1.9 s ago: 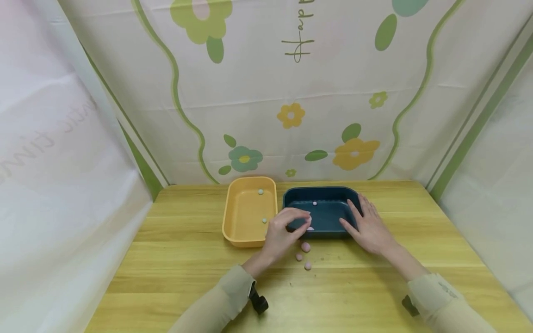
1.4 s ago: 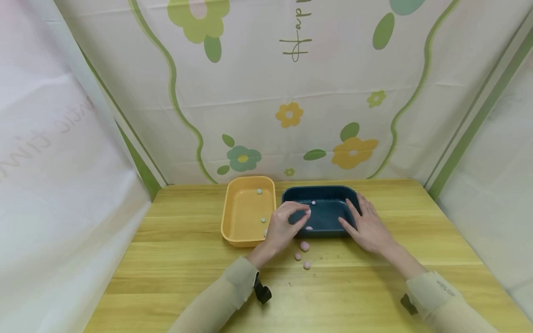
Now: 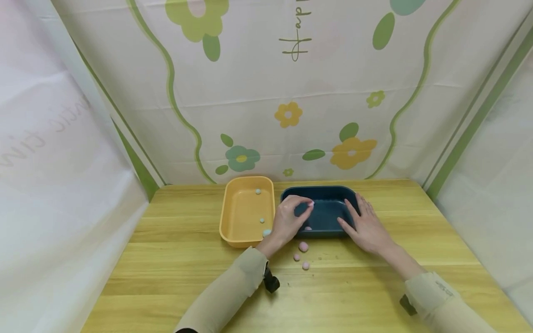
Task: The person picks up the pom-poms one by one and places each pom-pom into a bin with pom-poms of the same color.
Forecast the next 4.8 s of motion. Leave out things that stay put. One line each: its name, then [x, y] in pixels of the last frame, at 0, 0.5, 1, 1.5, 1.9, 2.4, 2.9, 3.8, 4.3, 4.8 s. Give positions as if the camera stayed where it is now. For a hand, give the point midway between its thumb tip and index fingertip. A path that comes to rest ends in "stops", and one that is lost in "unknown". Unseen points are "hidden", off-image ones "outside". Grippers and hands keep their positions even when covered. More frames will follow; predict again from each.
small pink pom-pom: [311, 204] [304, 217] stops
left hand: [314, 206] [311, 202] [311, 218] [311, 240] [308, 259] [305, 266] [306, 259] [308, 255] stops

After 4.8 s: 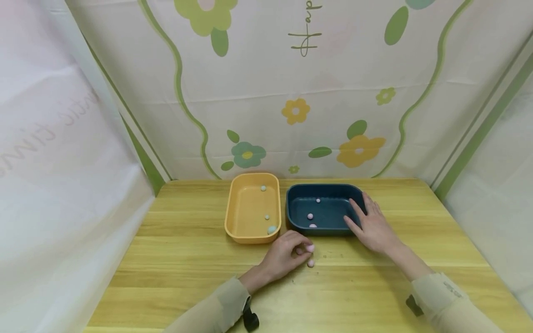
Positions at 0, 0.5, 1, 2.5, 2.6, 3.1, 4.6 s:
large pink pom-pom: [310, 248] [314, 244] [315, 234] [315, 210] [315, 209] [318, 206] [344, 223]
left hand: [312, 252] [316, 249] [317, 240] [317, 214] [318, 213] [320, 209] [317, 230]

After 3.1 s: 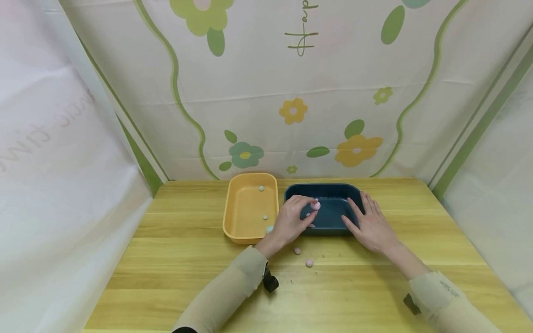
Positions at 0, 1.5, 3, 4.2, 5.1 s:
large pink pom-pom: [316, 205] [342, 223] stops
left hand: [318, 209] [315, 230] [303, 257] [299, 256] [305, 250]

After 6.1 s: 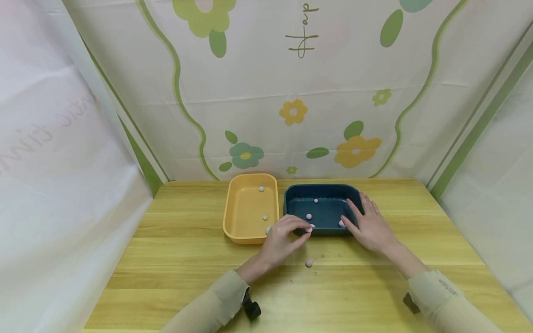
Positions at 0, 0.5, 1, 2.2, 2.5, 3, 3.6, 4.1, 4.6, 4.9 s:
small pink pom-pom: [309, 229] [313, 222] [316, 217] [320, 211] [320, 211] [344, 201] stops
left hand: [312, 234] [316, 226] [319, 220] [323, 212] [323, 213] [322, 219] [323, 241] [320, 257] [312, 262] [313, 265]

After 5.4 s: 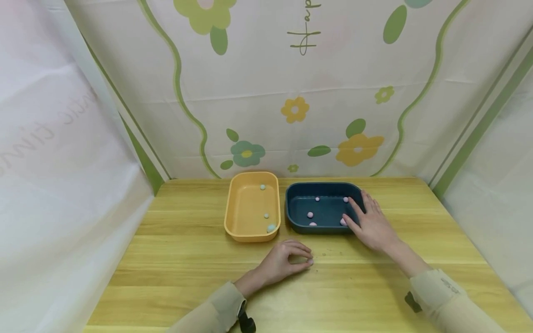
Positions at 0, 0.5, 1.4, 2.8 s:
small pink pom-pom: [310, 262] [310, 261] [309, 252] [313, 206]
left hand: [313, 265] [314, 264] [312, 256] [317, 208]

